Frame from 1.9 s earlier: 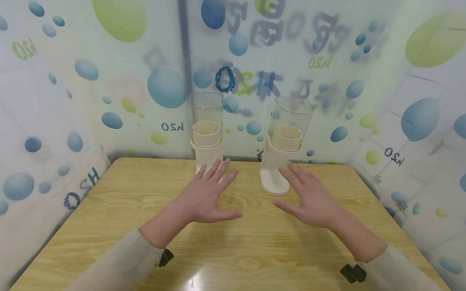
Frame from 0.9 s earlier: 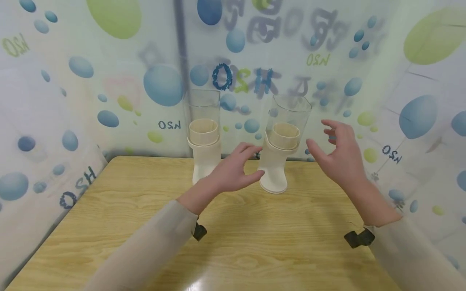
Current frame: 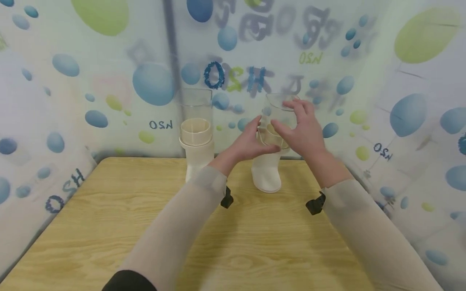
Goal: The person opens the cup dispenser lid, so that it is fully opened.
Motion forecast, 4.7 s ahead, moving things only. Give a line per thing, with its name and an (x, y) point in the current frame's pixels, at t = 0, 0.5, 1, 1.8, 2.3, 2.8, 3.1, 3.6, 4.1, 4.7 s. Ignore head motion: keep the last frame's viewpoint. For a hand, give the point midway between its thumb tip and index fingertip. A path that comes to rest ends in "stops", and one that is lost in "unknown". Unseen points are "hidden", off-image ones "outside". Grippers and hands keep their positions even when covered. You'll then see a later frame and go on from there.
clear plastic dispenser lid: (280, 118) (282, 120) (284, 120) (281, 119) (283, 119) (283, 118) (283, 118) (279, 118) (286, 115) (312, 103)
right hand: (276, 112) (277, 114) (280, 114) (279, 111) (279, 110) (281, 107) (282, 107) (277, 107) (283, 104) (312, 91)

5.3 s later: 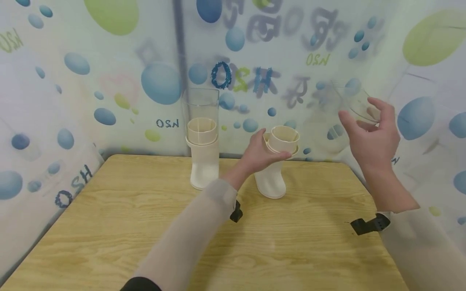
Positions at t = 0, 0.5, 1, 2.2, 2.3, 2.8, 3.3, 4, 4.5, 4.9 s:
clear plastic dispenser lid: (347, 121) (345, 159) (333, 167) (331, 163) stops
left hand: (273, 140) (271, 140) (272, 139) (271, 138) (271, 138) (262, 145) (243, 168) (192, 158) (181, 131) (189, 122)
right hand: (352, 105) (343, 140) (335, 155) (330, 153) (331, 153) (338, 151) (305, 165) (251, 157) (214, 120) (194, 108)

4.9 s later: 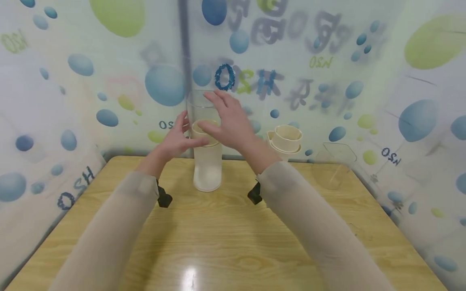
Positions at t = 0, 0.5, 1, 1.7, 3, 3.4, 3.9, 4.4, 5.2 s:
clear plastic dispenser lid: (208, 116) (207, 117) (208, 120) (209, 119) (210, 118) (209, 117) (212, 118) (216, 105) (251, 108)
left hand: (193, 123) (201, 132) (204, 136) (206, 137) (205, 137) (204, 136) (205, 136) (203, 136) (201, 140)
right hand: (199, 109) (202, 112) (207, 114) (203, 111) (200, 106) (200, 105) (206, 104) (219, 94) (253, 97)

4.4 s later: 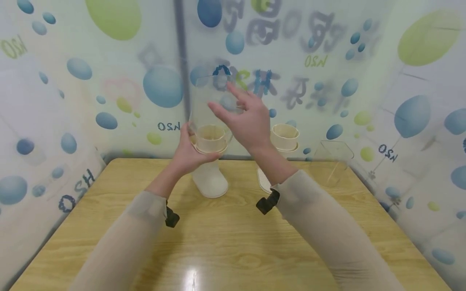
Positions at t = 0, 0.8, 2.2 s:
clear plastic dispenser lid: (213, 105) (247, 107) (335, 182)
right hand: (215, 94) (247, 96) (330, 174)

